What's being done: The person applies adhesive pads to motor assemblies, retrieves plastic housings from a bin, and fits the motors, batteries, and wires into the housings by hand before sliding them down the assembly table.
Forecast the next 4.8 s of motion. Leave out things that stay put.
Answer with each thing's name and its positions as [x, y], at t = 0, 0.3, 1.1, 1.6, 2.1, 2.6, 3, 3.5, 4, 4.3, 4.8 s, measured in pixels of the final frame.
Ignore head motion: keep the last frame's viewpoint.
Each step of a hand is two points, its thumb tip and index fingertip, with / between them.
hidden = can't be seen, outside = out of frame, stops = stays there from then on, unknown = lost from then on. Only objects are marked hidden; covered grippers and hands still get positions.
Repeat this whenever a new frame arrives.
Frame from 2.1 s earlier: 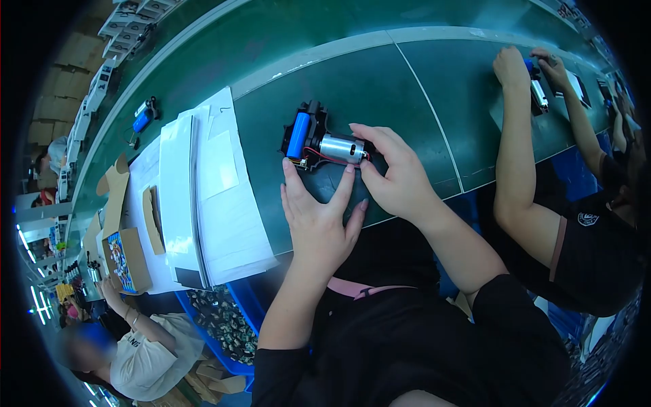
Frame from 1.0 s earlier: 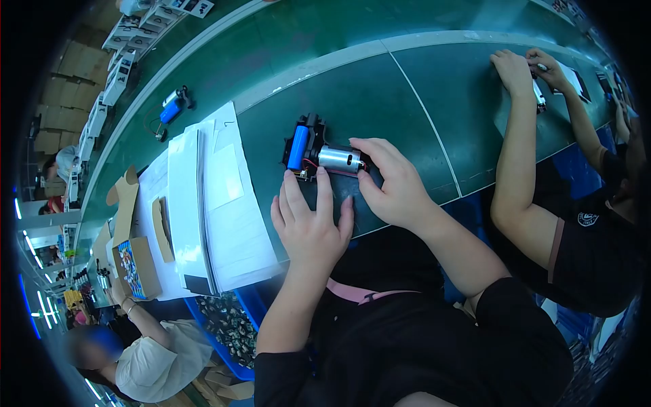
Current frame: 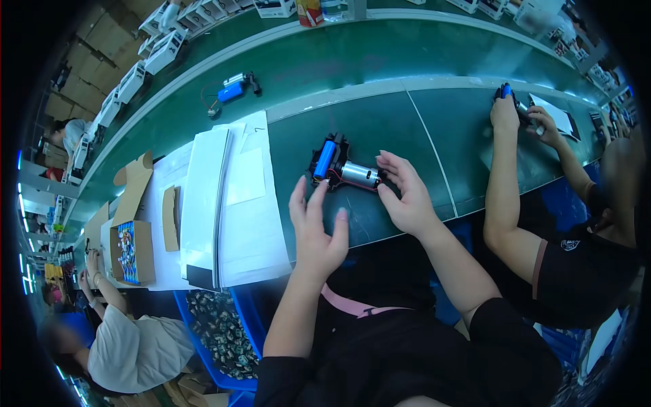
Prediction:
black plastic housing with fitted motor and blue battery: [341, 168] [342, 167] [346, 170] [360, 57] [378, 52] [516, 56] stops
silver motor wired to circuit board and blue battery: [233, 88] [233, 88] [233, 88] [233, 88] [233, 88] [281, 58] [329, 67] [356, 146] [364, 133] stops
left hand: [339, 214]/[323, 182] [290, 208]/[281, 187] [272, 118]/[290, 130] [277, 118]/[289, 130] [279, 119]/[288, 132] [291, 119]/[292, 128] [261, 113]/[271, 118] [222, 160]/[232, 159] [229, 284]/[199, 274] [231, 277]/[207, 270] [222, 278]/[206, 271]
right hand: [381, 186]/[381, 155] [380, 185]/[376, 161] [347, 192]/[360, 168] [348, 71]/[369, 67] [367, 63]/[390, 54] [319, 72]/[317, 51] [347, 77]/[353, 61] [336, 165]/[314, 118] [182, 273]/[178, 266] [187, 275]/[183, 272] [192, 275]/[188, 269]

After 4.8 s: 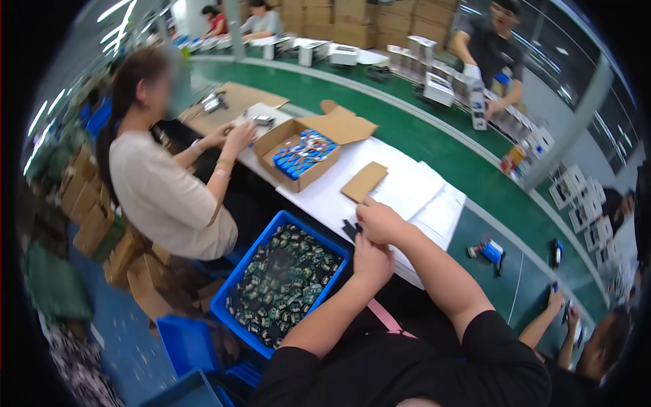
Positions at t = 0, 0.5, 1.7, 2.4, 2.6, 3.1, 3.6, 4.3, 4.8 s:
silver motor wired to circuit board and blue battery: [492, 251] [492, 251] [496, 236] [489, 231] [482, 227] [490, 224] stops
small black adhesive pad: [359, 226] hidden [519, 224] [521, 217] [525, 218] [510, 228] [509, 228] [504, 228] [503, 229]
left hand: [391, 250]/[387, 235] [409, 241]/[398, 230] [493, 291]/[501, 289] [498, 238]/[491, 223] [501, 223]/[492, 223] [498, 210]/[502, 218] [499, 215]/[502, 222] unknown
right hand: [363, 226]/[363, 219] [497, 244]/[513, 229] [507, 234]/[515, 225] [507, 232]/[515, 221] [514, 226]/[521, 220] [509, 228]/[509, 230] [510, 226]/[509, 230] [506, 226]/[504, 229] [504, 227]/[503, 230]

